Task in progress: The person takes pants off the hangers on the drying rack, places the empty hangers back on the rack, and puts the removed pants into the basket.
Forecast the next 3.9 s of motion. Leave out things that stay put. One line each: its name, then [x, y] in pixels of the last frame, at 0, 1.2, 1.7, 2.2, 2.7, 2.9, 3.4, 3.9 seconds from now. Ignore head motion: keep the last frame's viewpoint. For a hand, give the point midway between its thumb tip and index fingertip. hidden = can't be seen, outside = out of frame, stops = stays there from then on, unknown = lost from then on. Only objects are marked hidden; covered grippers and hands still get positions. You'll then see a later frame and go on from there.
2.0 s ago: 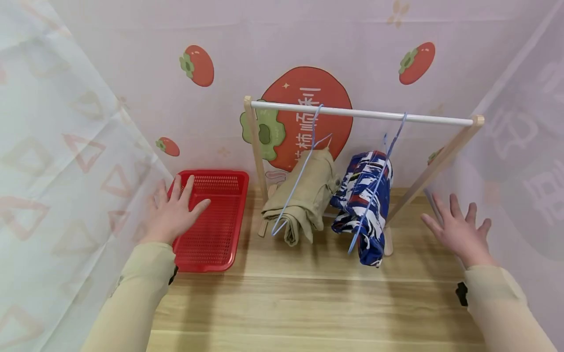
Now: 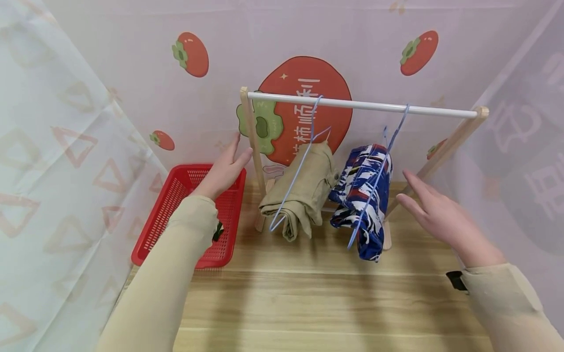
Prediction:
right hand: [398, 182] [376, 184] [369, 187] [366, 191] [372, 202] [379, 205] [395, 212] [402, 214]

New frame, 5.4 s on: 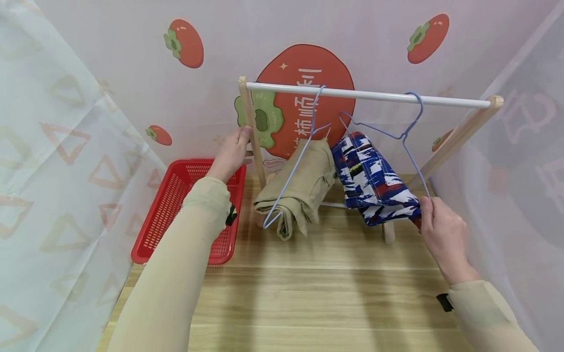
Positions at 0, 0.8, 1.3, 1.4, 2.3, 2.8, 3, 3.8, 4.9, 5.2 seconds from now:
blue patterned pants: [371, 183] [371, 183] [370, 183] [371, 184] [370, 183] [373, 186] [374, 186] [378, 186] [376, 194] [371, 204]
blue wire hanger: [395, 161] [394, 161] [394, 160] [394, 161] [395, 161] [399, 164] [403, 163] [418, 164] [422, 172] [413, 180]
left hand: [246, 125] [247, 119] [246, 117] [246, 117] [246, 114] stops
right hand: [423, 206] [426, 210] [424, 210] [423, 209] [424, 205] [433, 206] [435, 206] [449, 214] [457, 231] [450, 234]

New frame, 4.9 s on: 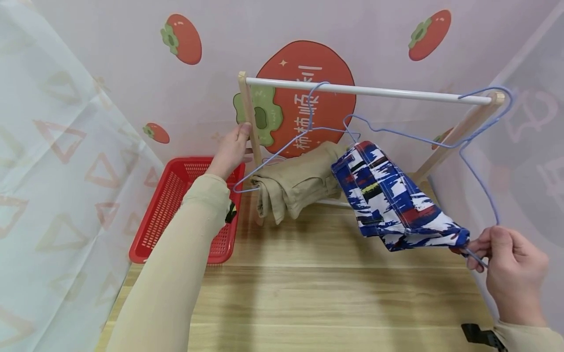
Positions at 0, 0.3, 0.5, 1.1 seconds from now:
blue patterned pants: [391, 200] [387, 211] [384, 212] [376, 215]
blue wire hanger: [440, 174] [431, 183] [425, 185] [415, 187]
right hand: [486, 236] [479, 240] [472, 240] [459, 239]

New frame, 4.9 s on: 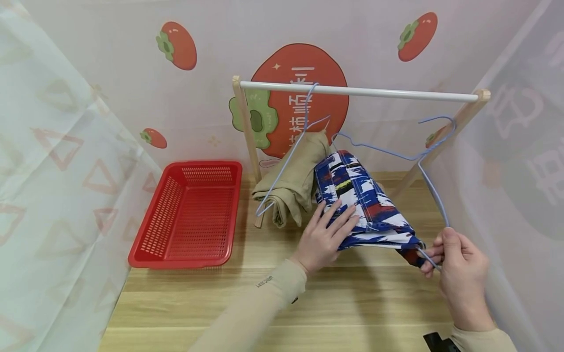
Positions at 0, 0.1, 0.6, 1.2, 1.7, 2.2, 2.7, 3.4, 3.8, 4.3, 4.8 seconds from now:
blue patterned pants: [363, 206] [363, 206] [365, 211] [362, 209] [363, 213] [361, 216] [366, 219] [367, 206] [367, 204] [381, 207] [392, 211]
blue wire hanger: [405, 185] [405, 184] [404, 187] [402, 186] [400, 191] [398, 193] [391, 193] [396, 191] [398, 190] [399, 188] [405, 183]
left hand: [351, 228] [349, 228] [344, 220] [339, 213] [339, 201] [341, 200] [345, 197] [335, 185] [328, 180] stops
right hand: [439, 238] [441, 237] [446, 241] [446, 242] [447, 246] [445, 248] [438, 245] [441, 241] [446, 242] [448, 253] [439, 242]

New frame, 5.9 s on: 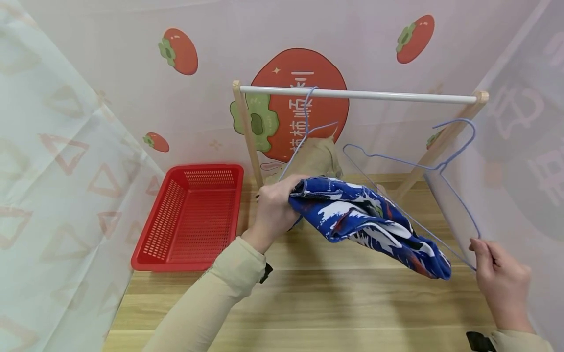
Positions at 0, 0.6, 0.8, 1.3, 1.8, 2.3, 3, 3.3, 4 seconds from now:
blue patterned pants: [366, 220] [368, 240] [365, 240] [335, 247] [307, 250] [290, 251] [275, 245] [257, 239] [216, 231]
blue wire hanger: [426, 193] [427, 172] [432, 165] [427, 170] [427, 163] [427, 162] stops
left hand: [310, 187] [318, 203] [314, 206] [292, 222] [265, 229] [247, 234] [229, 229] [207, 223] [165, 220]
right hand: [473, 244] [474, 223] [475, 217] [468, 216] [456, 218] [447, 223] [471, 205] [471, 202] [476, 167]

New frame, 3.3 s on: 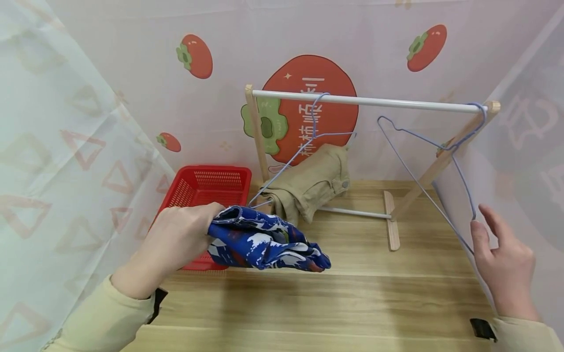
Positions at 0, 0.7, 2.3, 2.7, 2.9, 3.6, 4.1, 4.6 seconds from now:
blue patterned pants: [263, 242] [223, 232] [184, 201] [193, 183] [198, 175] [197, 156] [202, 144] [204, 167]
left hand: [215, 223] [175, 219] [142, 189] [151, 172] [153, 165] [158, 143] [168, 133] [171, 156]
right hand: [480, 215] [486, 180] unknown

